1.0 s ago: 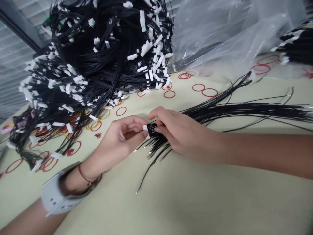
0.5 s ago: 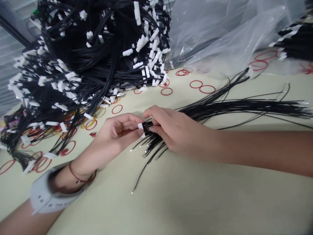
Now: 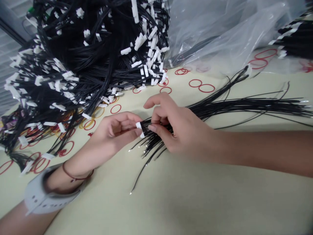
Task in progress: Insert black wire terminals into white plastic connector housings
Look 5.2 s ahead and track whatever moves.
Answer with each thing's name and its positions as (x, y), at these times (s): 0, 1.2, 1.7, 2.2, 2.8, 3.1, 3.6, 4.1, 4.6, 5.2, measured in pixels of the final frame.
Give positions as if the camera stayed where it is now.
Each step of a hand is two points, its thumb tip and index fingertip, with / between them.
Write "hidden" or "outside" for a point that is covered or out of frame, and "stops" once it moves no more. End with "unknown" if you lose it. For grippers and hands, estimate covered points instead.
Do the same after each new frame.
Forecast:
white connector with black wires: (140, 129) (134, 128) (140, 130) (136, 128) (136, 128) (139, 131) (137, 129) (134, 126) (131, 127) (131, 128)
bundle of loose black wires: (196, 112) (195, 111) (194, 113) (196, 113) (196, 113) (196, 114) (175, 131) (198, 107) (196, 108) (192, 109)
left hand: (144, 129)/(145, 124) (138, 127)/(139, 123) (143, 131)/(147, 126) (139, 127)/(142, 122) (139, 126)/(142, 121) (142, 130)/(145, 124) (133, 132)/(143, 127) (136, 127)/(140, 125) (136, 126)/(136, 128) (136, 128)/(138, 129)
right hand: (157, 128)/(145, 111) (156, 125)/(152, 129) (162, 129)/(157, 132) (162, 121)/(154, 130) (160, 125)/(151, 130) (159, 128)/(151, 134) (148, 120)/(148, 120) (170, 134)/(168, 143) (156, 131)/(155, 136) (154, 125)/(155, 131)

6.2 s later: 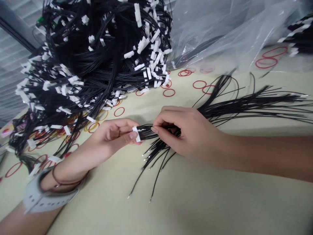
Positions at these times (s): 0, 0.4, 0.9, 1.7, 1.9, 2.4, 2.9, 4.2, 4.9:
white connector with black wires: (136, 134) (137, 134) (138, 136) (140, 137) (140, 137) (143, 138) (145, 137) (142, 134) (138, 130)
left hand: (140, 133)/(144, 135) (141, 134)/(144, 136) (142, 137)/(145, 138) (142, 138)/(148, 138) (143, 138)/(147, 140) (146, 141)/(153, 135) (145, 142)/(149, 133) (147, 136)/(149, 133) (144, 131)/(144, 133)
right hand: (161, 129)/(160, 135) (159, 131)/(158, 136) (161, 131)/(160, 137) (159, 134)/(159, 139) (158, 133)/(158, 139) (159, 134)/(159, 140) (158, 135)/(159, 139) (156, 132)/(158, 138) (159, 129)/(155, 133)

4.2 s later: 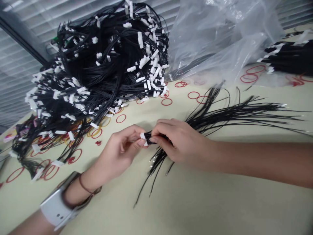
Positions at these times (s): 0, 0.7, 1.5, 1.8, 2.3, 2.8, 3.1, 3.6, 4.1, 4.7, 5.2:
bundle of loose black wires: (193, 123) (196, 119) (196, 123) (196, 123) (199, 120) (191, 123) (190, 120) (192, 116) (193, 119) (195, 120) (194, 122)
left hand: (148, 141)/(149, 138) (146, 136)/(145, 138) (146, 139)/(151, 138) (146, 140)/(151, 138) (149, 142)/(151, 140) (146, 137)/(147, 137) (145, 135)/(147, 136) (143, 135)/(144, 135) (145, 140)/(149, 137) (145, 140)/(149, 140) (148, 147)/(149, 146)
right hand: (156, 137)/(158, 142) (159, 135)/(155, 139) (162, 138)/(154, 142) (160, 139)/(153, 141) (159, 137)/(151, 141) (163, 160)/(163, 164) (161, 147)/(160, 153) (159, 133)/(157, 137) (157, 135)/(157, 141) (158, 136)/(157, 141) (156, 141)/(155, 144)

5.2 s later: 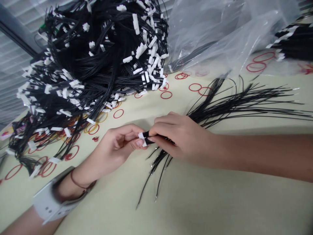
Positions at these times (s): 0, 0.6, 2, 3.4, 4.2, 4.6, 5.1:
white connector with black wires: (142, 139) (137, 130) (141, 133) (137, 133) stops
bundle of loose black wires: (195, 116) (203, 105) (198, 115) (195, 114) (195, 115) (198, 110) (190, 119)
left hand: (145, 143)/(146, 142) (141, 129)/(142, 128) (144, 134)/(147, 136) (140, 131)/(143, 133) (140, 132)/(146, 129) stops
right hand: (154, 136)/(153, 140) (157, 119)/(156, 124) (164, 132)/(153, 133) (165, 131)/(150, 125) (163, 135)/(148, 126) (157, 132)/(150, 137) (156, 135)/(139, 131)

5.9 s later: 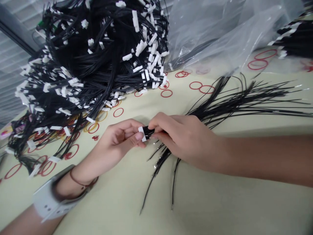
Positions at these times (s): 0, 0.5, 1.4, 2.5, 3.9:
white connector with black wires: (142, 134) (140, 129) (137, 128) (141, 132) (141, 132)
bundle of loose black wires: (196, 113) (198, 106) (194, 106) (193, 109) (195, 110)
left hand: (146, 135)/(148, 134) (145, 130)/(146, 130) (141, 128)/(142, 127) (143, 132)/(145, 132) (144, 132)/(147, 131)

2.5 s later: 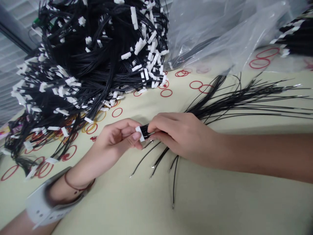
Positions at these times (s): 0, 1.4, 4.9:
left hand: (142, 133)/(144, 133) (143, 133)/(146, 133) (210, 120)/(205, 110)
right hand: (157, 132)/(153, 133) (159, 131)/(153, 135) outside

